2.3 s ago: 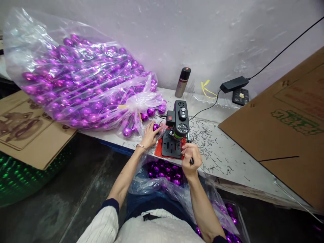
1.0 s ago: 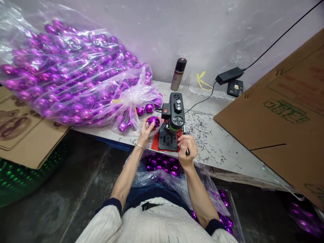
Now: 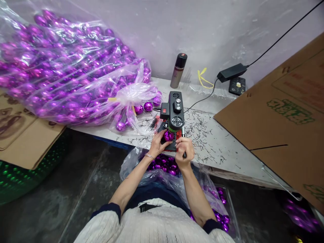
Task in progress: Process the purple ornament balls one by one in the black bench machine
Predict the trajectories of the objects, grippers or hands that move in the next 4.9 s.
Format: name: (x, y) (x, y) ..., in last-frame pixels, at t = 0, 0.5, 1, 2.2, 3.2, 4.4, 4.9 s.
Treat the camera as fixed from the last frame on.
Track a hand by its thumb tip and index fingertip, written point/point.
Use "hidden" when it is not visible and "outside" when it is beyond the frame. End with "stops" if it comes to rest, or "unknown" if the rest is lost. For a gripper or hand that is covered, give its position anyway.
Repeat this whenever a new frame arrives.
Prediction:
purple ornament ball: (148, 107) (148, 107) (148, 107) (149, 110) (169, 135) (168, 135) (172, 154)
black machine lever: (184, 150) (183, 151) (181, 151) (188, 147) (191, 145) (180, 150) (188, 147)
left hand: (172, 142)/(167, 130) (171, 141)/(167, 131) (171, 141)/(168, 130) (154, 112)/(150, 109) (171, 142)/(167, 130) (170, 141)/(167, 130) (169, 161)/(168, 147)
right hand: (182, 144)/(176, 148) (180, 148)/(175, 149) (180, 148)/(175, 150) (185, 140)/(178, 147) (186, 138)/(180, 144) (179, 148)/(174, 150) (185, 139)/(179, 146)

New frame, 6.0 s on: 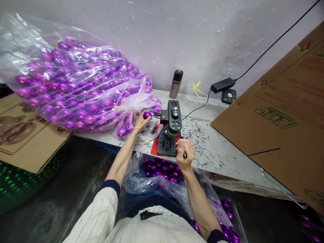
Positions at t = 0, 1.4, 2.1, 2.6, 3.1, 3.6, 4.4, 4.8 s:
purple ornament ball: (147, 115) (168, 140) (169, 140) (168, 144) hidden hidden hidden hidden
purple ornament ball: hidden (142, 113) (142, 113) (142, 113) (141, 113) (151, 121) (167, 139) (168, 140)
black machine lever: (184, 151) (183, 152) (182, 153) (189, 146) (184, 150) (186, 149) (189, 147) (188, 148)
left hand: (150, 117)/(147, 112) (172, 146)/(168, 136) (172, 146)/(168, 136) (171, 149)/(168, 138) (147, 123)/(147, 116) (152, 119)/(151, 118) (170, 145)/(165, 136) (170, 147)/(166, 137)
right hand: (182, 144)/(176, 152) (180, 147)/(175, 151) (179, 150)/(175, 152) (185, 138)/(179, 145) (181, 145)/(177, 152) (183, 142)/(177, 149) (185, 139)/(179, 146) (184, 140)/(178, 146)

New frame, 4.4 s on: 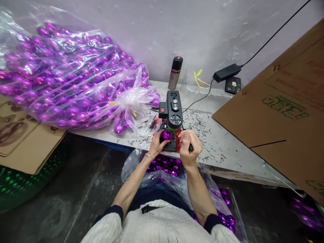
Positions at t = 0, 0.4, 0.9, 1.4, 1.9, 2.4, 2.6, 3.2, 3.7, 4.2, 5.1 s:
purple ornament ball: (167, 135) (167, 136) (169, 136) (168, 136) (168, 136) (168, 136) (167, 146) hidden hidden hidden hidden
purple ornament ball: (155, 102) (155, 102) (155, 102) (155, 102) (155, 102) (155, 102) (155, 102) (155, 102) (154, 109) (146, 114) (167, 135)
black machine lever: (190, 144) (190, 145) (189, 146) (183, 149) (183, 150) (184, 150) (190, 143) (185, 150) (185, 149) (184, 149) (190, 144)
left hand: (170, 141)/(165, 131) (170, 142)/(165, 132) (171, 142)/(167, 131) (171, 143)/(167, 132) (170, 143)/(167, 132) (171, 142)/(167, 132) (169, 153)/(168, 141) (156, 108)/(155, 105) (157, 112)/(155, 110) (150, 116)/(149, 109) (170, 139)/(164, 129)
right hand: (185, 135)/(179, 143) (185, 137)/(178, 143) (185, 138)/(178, 144) (180, 146)/(175, 148) (180, 147)/(175, 149) (182, 145)/(177, 149) (185, 137)/(180, 143) (182, 144)/(176, 150) (181, 143)/(177, 150) (182, 142)/(177, 149) (185, 136)/(179, 142)

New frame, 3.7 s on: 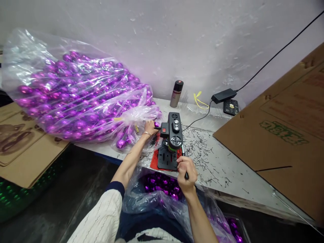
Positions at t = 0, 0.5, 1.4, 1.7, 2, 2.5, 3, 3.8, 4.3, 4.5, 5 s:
purple ornament ball: (156, 125) (148, 130) (168, 153) (169, 155) (169, 155) (169, 154) (169, 154) (170, 181) hidden hidden hidden
left hand: (159, 128)/(157, 125) (151, 131)/(151, 124) (170, 156)/(165, 145) (171, 159)/(167, 147) (171, 159)/(167, 148) (171, 160)/(167, 148) (171, 160)/(167, 148) (169, 188)/(171, 174) (125, 127)/(118, 128) (133, 129)/(131, 127) (153, 132)/(149, 129)
right hand: (183, 164)/(178, 171) (183, 162)/(177, 170) (186, 156)/(180, 163) (185, 158)/(179, 163) (185, 159)/(179, 164) (180, 167)/(176, 169) (181, 168)/(176, 170) (184, 162)/(178, 167) stops

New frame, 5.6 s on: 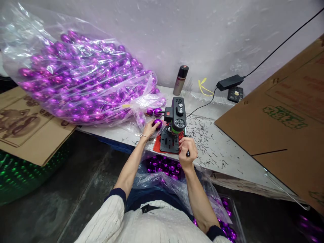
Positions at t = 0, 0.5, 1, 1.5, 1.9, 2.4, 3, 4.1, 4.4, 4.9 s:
purple ornament ball: (157, 124) (156, 124) (167, 138) (171, 138) (171, 137) (171, 136) (171, 138) hidden hidden hidden
purple ornament ball: (158, 112) (158, 112) (158, 112) (158, 112) (158, 112) (158, 112) (158, 112) (158, 127) (158, 132) (170, 136)
black machine lever: (187, 149) (194, 141) (194, 143) (192, 145) (188, 149) (186, 151) (189, 150) (190, 147) (194, 143) (192, 145)
left hand: (159, 123)/(158, 119) (155, 120)/(158, 122) (169, 142)/(167, 134) (174, 142)/(170, 132) stops
right hand: (185, 143)/(179, 149) (190, 132)/(184, 141) (190, 134)/(184, 142) (189, 137)/(183, 144) (185, 144)/(180, 148) (183, 148)/(178, 150) (188, 143)/(181, 148) (187, 140)/(181, 147) (190, 133)/(183, 141) (189, 136)/(183, 144)

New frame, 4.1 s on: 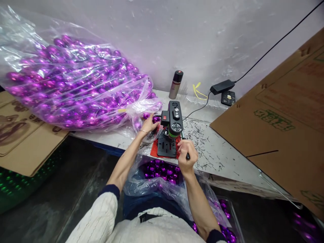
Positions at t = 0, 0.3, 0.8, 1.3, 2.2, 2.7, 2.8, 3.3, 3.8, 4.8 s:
purple ornament ball: (154, 131) (154, 136) (166, 141) (168, 142) (169, 142) (169, 143) (169, 151) hidden hidden hidden
purple ornament ball: (146, 115) (146, 115) (146, 115) (146, 115) (146, 115) (146, 115) (146, 115) (147, 115) (153, 123) (168, 142)
right hand: (184, 145)/(178, 152) (187, 138)/(180, 146) (185, 141)/(180, 148) (184, 144)/(178, 149) (180, 152)/(176, 154) (186, 143)/(179, 150) (186, 140)/(181, 148) (183, 147)/(177, 154) (185, 142)/(179, 149) (185, 143)/(179, 147)

